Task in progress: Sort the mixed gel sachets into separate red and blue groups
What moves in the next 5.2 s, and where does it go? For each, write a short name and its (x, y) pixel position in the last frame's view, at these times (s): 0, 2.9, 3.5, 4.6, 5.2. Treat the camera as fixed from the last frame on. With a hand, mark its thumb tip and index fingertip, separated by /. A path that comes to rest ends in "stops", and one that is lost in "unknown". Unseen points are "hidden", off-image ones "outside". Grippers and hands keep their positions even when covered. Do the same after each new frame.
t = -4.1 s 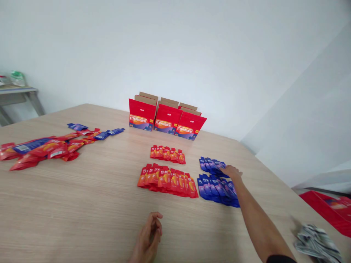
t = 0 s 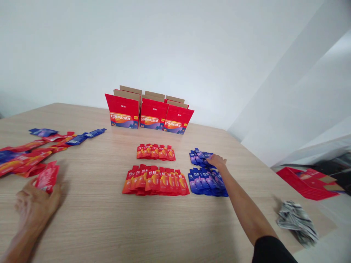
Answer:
blue gel sachet: (209, 157) (217, 161) stops
red gel sachet: (48, 178) hidden (151, 202) (148, 219) (160, 154)
right hand: (208, 159)/(211, 158) (209, 170)/(205, 167) (143, 217)/(158, 191) (140, 236)/(159, 202) (155, 161)/(165, 151)

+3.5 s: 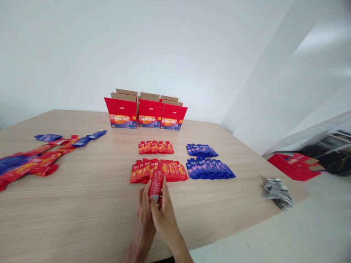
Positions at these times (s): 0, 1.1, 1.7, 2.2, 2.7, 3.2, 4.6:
red gel sachet: (156, 183) (155, 196) (159, 148) (160, 147) (161, 147) (160, 146) (168, 148)
left hand: (154, 198)/(148, 180) (150, 205)/(153, 201) (128, 202)/(125, 188) (117, 203)/(114, 192) (119, 205)/(115, 194) (116, 204)/(118, 195) (97, 194)/(103, 181)
right hand: (151, 195)/(161, 177) (150, 211)/(163, 184) (156, 154)/(164, 145) (156, 148)/(160, 144) (156, 148)/(160, 145) (155, 145)/(161, 144) (145, 204)/(144, 192)

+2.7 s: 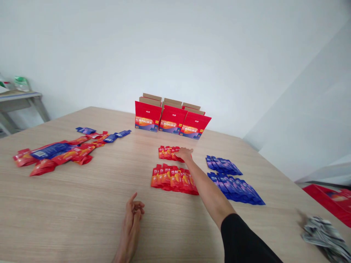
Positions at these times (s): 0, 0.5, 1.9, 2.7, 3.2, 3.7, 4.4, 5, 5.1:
red gel sachet: (180, 153) (181, 153) (189, 157) stops
red gel sachet: hidden hidden (129, 182) (164, 194) (167, 188) (173, 148) (171, 151) stops
left hand: (140, 205)/(136, 193) (139, 204)/(139, 195) (125, 191)/(129, 178) (165, 208)/(160, 192) (162, 206)/(161, 190) (147, 208)/(140, 193) (146, 206)/(142, 194) (140, 203)/(140, 194) (134, 202)/(135, 193)
right hand: (176, 154)/(180, 152) (175, 150)/(181, 150) (170, 212)/(168, 199) (161, 201)/(168, 183) (159, 193)/(172, 173) (171, 150)/(175, 147) (168, 153)/(173, 149) (179, 160)/(177, 155) (178, 170)/(174, 164)

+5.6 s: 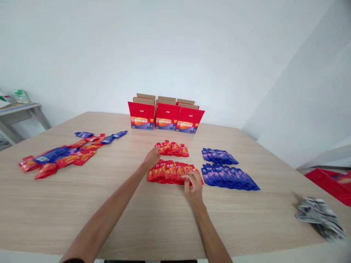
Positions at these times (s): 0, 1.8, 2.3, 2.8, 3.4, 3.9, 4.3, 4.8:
red gel sachet: hidden (169, 174) (166, 174) (162, 178) (161, 181) (160, 176) (156, 172) (162, 159)
left hand: (161, 153)/(161, 151) (168, 171)/(165, 184) (166, 170)/(165, 183) (165, 167)/(165, 172) (159, 163)/(161, 170) (153, 161)/(161, 159) (151, 161)/(158, 156) (147, 161)/(153, 155)
right hand: (188, 178)/(182, 177) (166, 183)/(164, 187) (166, 180)/(165, 189) (162, 187)/(163, 197) (160, 187)/(159, 198) (158, 183)/(159, 180) (155, 178)/(160, 161) (161, 163)/(166, 152)

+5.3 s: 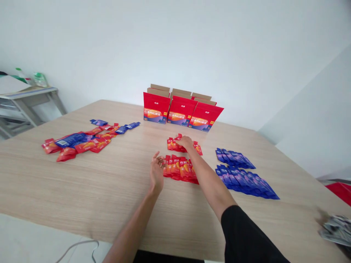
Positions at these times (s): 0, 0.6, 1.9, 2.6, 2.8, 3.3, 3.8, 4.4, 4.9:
red gel sachet: (86, 147) (86, 147) (93, 145) (157, 139) stops
red gel sachet: (101, 145) (101, 145) (101, 145) (101, 145) (101, 145) (101, 145) (105, 144) (147, 137) (149, 138)
left hand: (156, 157)/(158, 153) (157, 158)/(159, 155) (107, 145)/(93, 140) (158, 141)/(152, 138) (159, 140)/(153, 137) (141, 141)/(133, 135) (110, 146)/(100, 144) (149, 139)/(142, 137) (150, 139)/(146, 135)
right hand: (176, 142)/(182, 141) (175, 144)/(179, 140) (175, 192)/(169, 192) (178, 188)/(173, 188) (178, 187)/(174, 187) (181, 187)/(176, 188) (181, 187)/(176, 189) (178, 190)/(173, 191) (170, 196)/(166, 197)

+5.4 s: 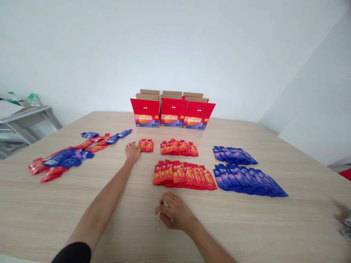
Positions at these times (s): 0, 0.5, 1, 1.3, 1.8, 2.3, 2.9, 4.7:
red gel sachet: (97, 148) (101, 147) (106, 153) (121, 151) (136, 144) stops
left hand: (138, 146)/(134, 143) (104, 151)/(99, 146) (110, 155)/(103, 153) (123, 153)/(119, 150) (138, 144)/(133, 141) (120, 149)/(118, 141) (110, 147)/(105, 144) unknown
right hand: (160, 212)/(155, 214) (152, 224)/(148, 224) (151, 221)/(149, 222) (151, 222)/(147, 224) (152, 219)/(149, 220) stops

